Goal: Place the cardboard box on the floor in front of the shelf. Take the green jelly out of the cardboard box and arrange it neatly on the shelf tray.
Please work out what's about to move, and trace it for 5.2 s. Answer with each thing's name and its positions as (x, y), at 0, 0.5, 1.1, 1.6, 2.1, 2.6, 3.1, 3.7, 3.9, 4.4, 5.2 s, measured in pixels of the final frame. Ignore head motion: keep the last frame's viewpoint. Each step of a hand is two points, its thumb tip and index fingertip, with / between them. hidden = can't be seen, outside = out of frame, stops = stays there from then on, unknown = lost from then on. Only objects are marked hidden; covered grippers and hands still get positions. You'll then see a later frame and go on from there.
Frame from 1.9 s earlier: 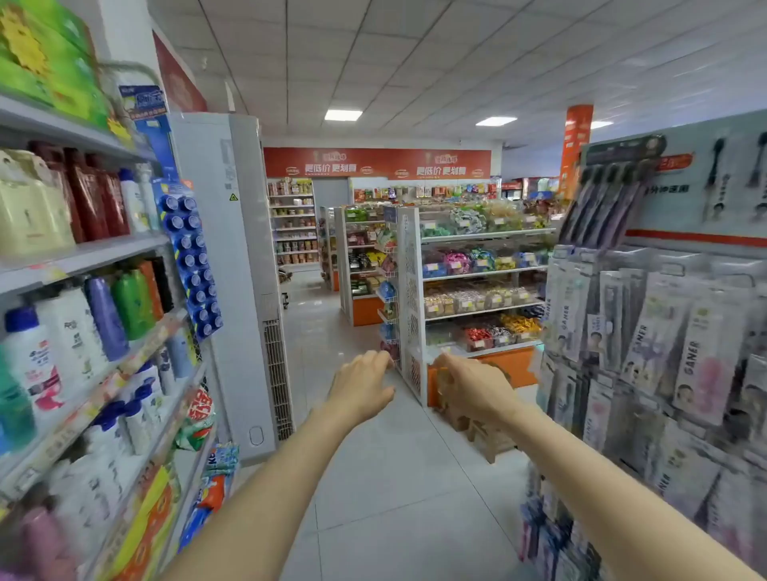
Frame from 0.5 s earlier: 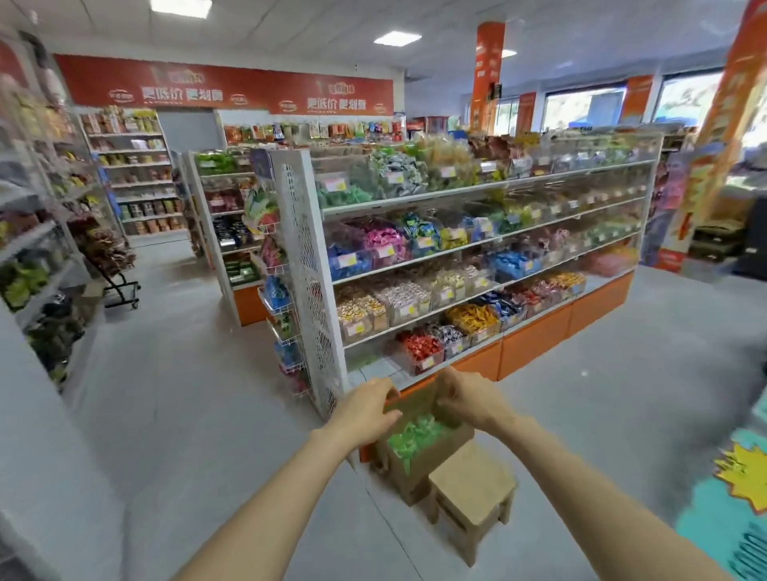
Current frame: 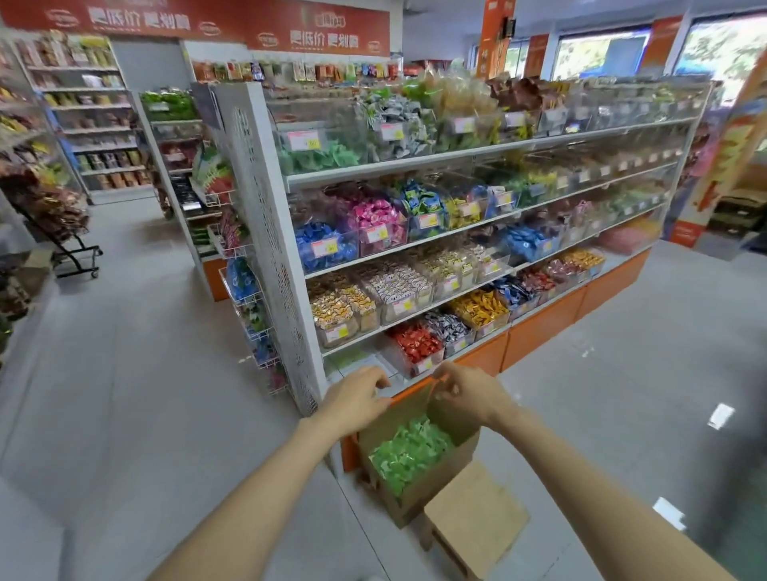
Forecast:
left hand: (395, 392)/(389, 381) (398, 327)/(397, 323) (403, 314)/(402, 314) (410, 333)/(409, 332) (401, 400)/(400, 399) (395, 430)/(394, 429) (403, 443)/(397, 440) (405, 470)/(391, 453) (406, 472)/(393, 453) (409, 474)/(398, 459) (411, 477)/(403, 466)
right hand: (438, 390)/(430, 374) (426, 322)/(419, 317) (422, 312)/(415, 312) (428, 319)/(420, 321) (414, 387)/(406, 389) (413, 416)/(408, 419) (423, 436)/(415, 435) (426, 455)/(410, 440) (426, 456)/(409, 447) stops

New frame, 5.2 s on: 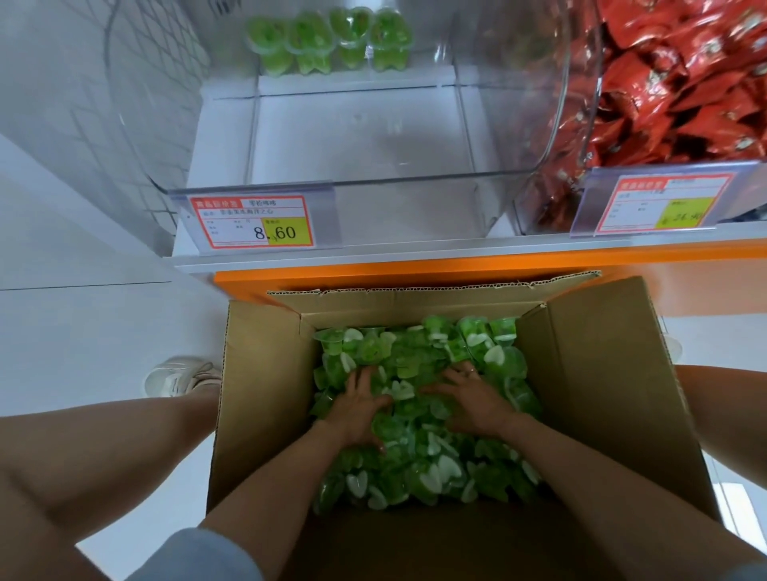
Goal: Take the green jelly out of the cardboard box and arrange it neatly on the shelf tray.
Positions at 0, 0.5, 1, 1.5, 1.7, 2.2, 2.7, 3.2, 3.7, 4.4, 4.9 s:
green jelly cup: hidden hidden (433, 345) (563, 192) outside (377, 69) (383, 127) (394, 127) (413, 33) (434, 3) (427, 38)
green jelly cup: hidden hidden (359, 356) (239, 100) outside outside (259, 74) (296, 92) (291, 60) (276, 63) (306, 69)
green jelly cup: hidden (384, 419) (390, 389) (380, 238) (317, 6) (334, 142) (325, 165) stops
left hand: (386, 447)/(390, 402) (383, 436)/(391, 396) (394, 425)/(396, 373) (398, 337)/(403, 194) (339, 84)/outside (333, 176)/(324, 106) (254, 112)/(317, 94) (330, 110)/outside (328, 76)/(304, 22) (307, 61)/(295, 32) (338, 88)/(300, 39)
right hand: (441, 421)/(419, 383) (441, 420)/(416, 377) (454, 407)/(422, 342) (578, 380)/(519, 188) (523, 140)/outside (368, 108)/(335, 31) (391, 157)/(349, 84) (376, 164)/(365, 96) (406, 90)/(369, 9) (433, 26)/outside (443, 19)/outside

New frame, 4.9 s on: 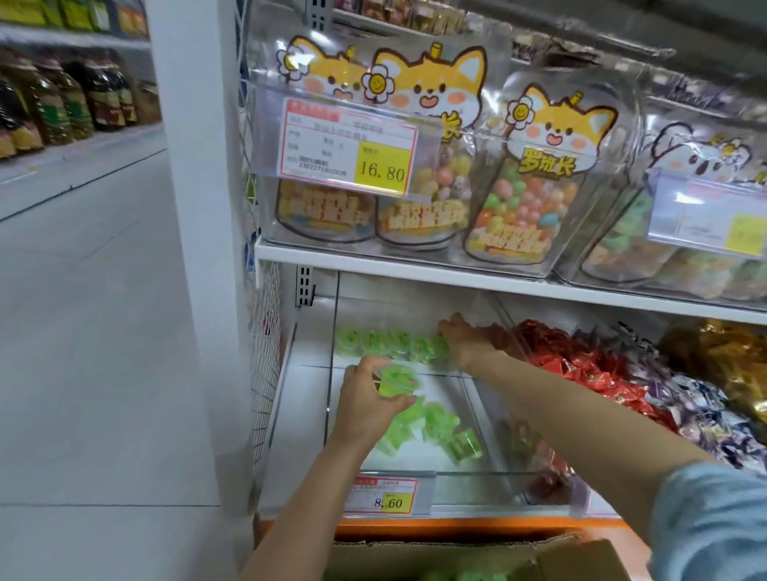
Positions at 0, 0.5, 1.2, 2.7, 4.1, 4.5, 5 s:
green jelly cup: (397, 381) (413, 374) (401, 367) hidden (359, 360) stops
green jelly cup: (393, 436) (393, 436) (388, 432) (390, 383) (399, 360) (397, 361) (381, 366)
green jelly cup: (411, 412) (411, 412) (411, 412) (411, 412) (387, 414) (387, 402) (377, 403)
left hand: (419, 397)/(393, 363) (423, 394)/(396, 356) (369, 413)/(381, 411) (384, 359)/(396, 361) (404, 432)/(380, 385) (401, 418)/(388, 386) (404, 409)/(394, 394)
right hand: (456, 346)/(443, 330) (407, 376)/(401, 376) (396, 357)/(398, 351) (397, 341)/(395, 350) (391, 359)/(397, 358) (387, 368)/(391, 366) (371, 361)/(386, 369)

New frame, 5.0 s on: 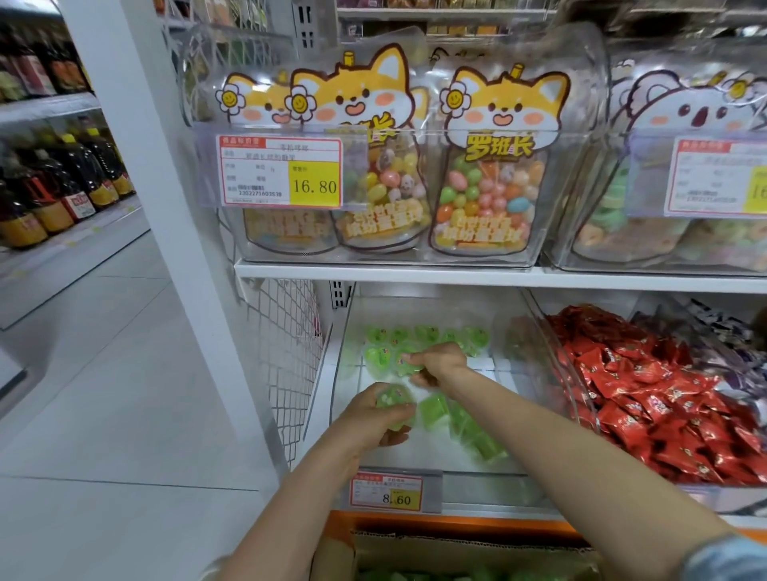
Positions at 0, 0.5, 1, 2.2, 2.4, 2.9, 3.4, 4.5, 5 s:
green jelly cup: (393, 401) (396, 396) (446, 373) (432, 360) (431, 358) (431, 358) hidden (431, 361) (431, 361)
green jelly cup: (433, 411) (433, 411) hidden (416, 413) (415, 411) (407, 386) (418, 378) (458, 372) (458, 367)
left hand: (418, 407)/(411, 391) (411, 389)/(410, 382) (459, 393)/(451, 383) (392, 395)/(409, 394) (405, 395)/(412, 395) (431, 395)/(411, 374) (432, 395)/(429, 362) (469, 437)/(453, 390) (465, 437)/(459, 381)
right hand: (396, 359)/(411, 366) (406, 357)/(423, 371) (442, 364)/(448, 364) (427, 360)/(442, 363) (426, 359)/(439, 363) (433, 356)/(447, 370) (448, 381)/(447, 389) (478, 371)/(476, 367) (460, 359)/(467, 366)

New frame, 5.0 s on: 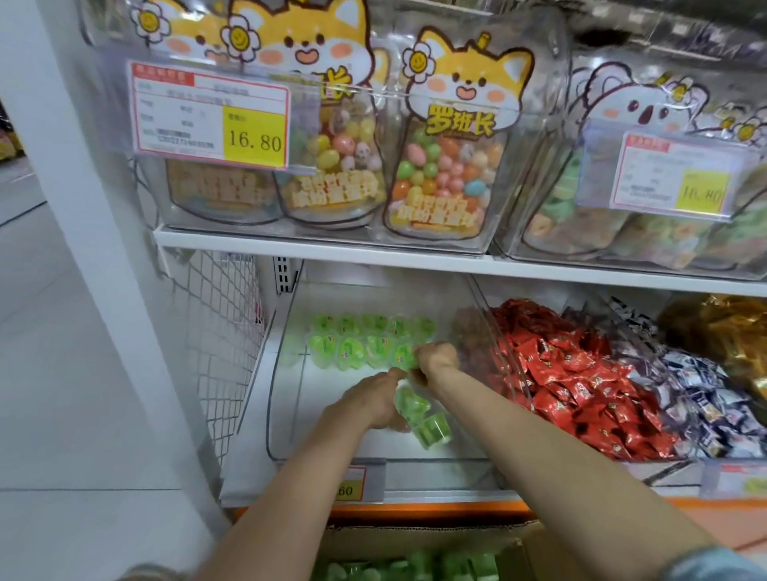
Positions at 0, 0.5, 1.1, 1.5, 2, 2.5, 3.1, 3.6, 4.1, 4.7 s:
green jelly cup: (412, 404) (404, 416) (389, 387) (445, 328) (439, 331) (437, 347) (434, 346) (432, 346) (432, 350) hidden
green jelly cup: (433, 430) (433, 430) (433, 430) (433, 430) (437, 431) (382, 392) (361, 377) stops
left hand: (409, 426)/(405, 370) (389, 411)/(390, 397) (374, 398)/(369, 395) (436, 425)/(429, 390) (436, 453)/(445, 416) (393, 404)/(397, 390) (367, 372)/(369, 360) (366, 371)/(367, 363) (364, 371)/(367, 359) (373, 383)/(367, 356)
right hand: (407, 349)/(413, 355) (417, 354)/(427, 350) (387, 373)/(398, 367) (444, 314)/(449, 310) (438, 315)/(436, 316) (452, 312)/(436, 330) (441, 322)/(435, 324) (433, 328)/(427, 332) (415, 341)/(415, 326) (397, 368)/(406, 340)

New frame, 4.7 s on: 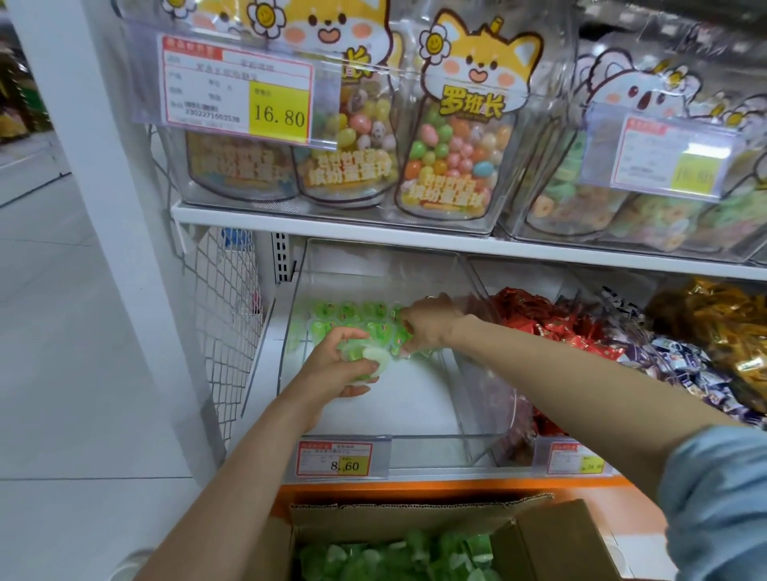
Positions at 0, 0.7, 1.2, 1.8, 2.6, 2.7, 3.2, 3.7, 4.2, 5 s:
green jelly cup: (366, 358) (384, 354) (367, 349) (329, 369) (318, 361) stops
left hand: (377, 364)/(369, 339) (377, 372)/(366, 326) (302, 335)/(315, 324) (295, 322)/(308, 314) (295, 321)/(306, 314) (297, 321)/(308, 316) (309, 327)/(319, 323) (363, 376)/(374, 372) outside/(386, 559) outside
right hand: (397, 353)/(405, 327) (391, 348)/(384, 347) (353, 357)/(360, 351) (323, 372)/(337, 360) (329, 362)/(341, 356) (326, 366)/(335, 361) (330, 359)/(337, 361) (382, 363)/(384, 358) outside/(419, 559) outside

